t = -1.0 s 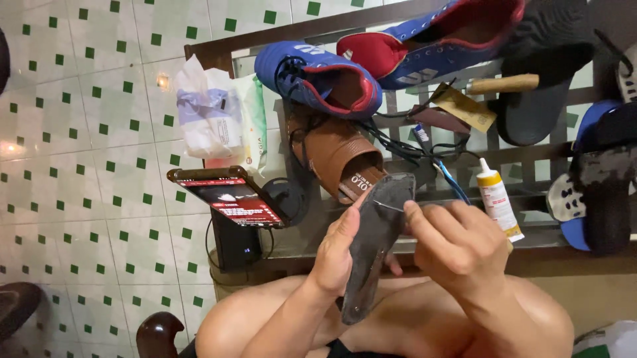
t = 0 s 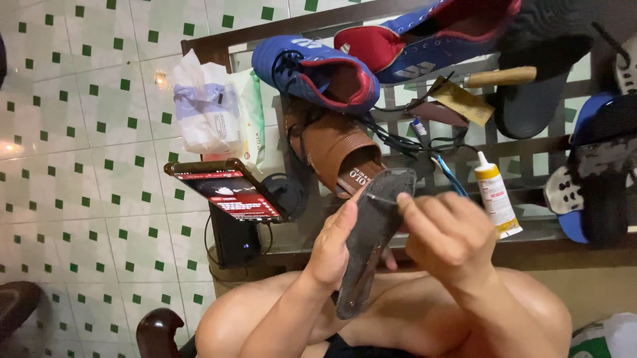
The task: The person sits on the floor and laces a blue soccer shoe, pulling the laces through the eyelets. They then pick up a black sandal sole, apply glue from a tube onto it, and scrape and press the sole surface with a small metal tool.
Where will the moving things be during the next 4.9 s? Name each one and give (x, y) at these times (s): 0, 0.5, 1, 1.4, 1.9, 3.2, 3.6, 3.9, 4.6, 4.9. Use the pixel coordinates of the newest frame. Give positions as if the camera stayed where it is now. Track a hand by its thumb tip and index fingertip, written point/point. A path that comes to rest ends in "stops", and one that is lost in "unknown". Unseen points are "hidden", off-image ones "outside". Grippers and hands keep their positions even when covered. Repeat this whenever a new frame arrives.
small metal scraping tool: (396, 204) (388, 214) (393, 208) (397, 202) (396, 206) (387, 195) (382, 201) (380, 205) (379, 205) (388, 196)
left hand: (347, 202)/(383, 181) (341, 192)/(382, 175) (332, 191)/(380, 191) (333, 193)/(380, 194) (336, 190)/(385, 192) (343, 199)/(388, 207) stops
right hand: (421, 203)/(407, 195) (416, 211)/(400, 199) (419, 205)/(404, 196) (418, 198)/(408, 191) (417, 201)/(410, 196) (403, 207)/(391, 188) (404, 217)/(385, 199) (398, 222)/(383, 198) (393, 224)/(385, 199) (408, 203)/(392, 191)

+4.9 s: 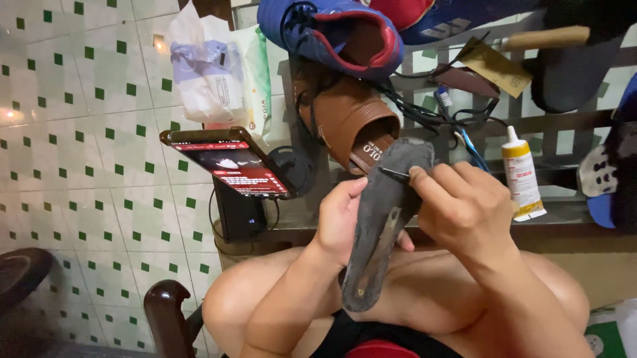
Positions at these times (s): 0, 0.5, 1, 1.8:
small metal scraping tool: (407, 177) (402, 184) (399, 183) (396, 186)
right hand: (429, 186)/(412, 172) (426, 194)/(408, 176) (419, 197)/(408, 177) (424, 188)/(408, 177)

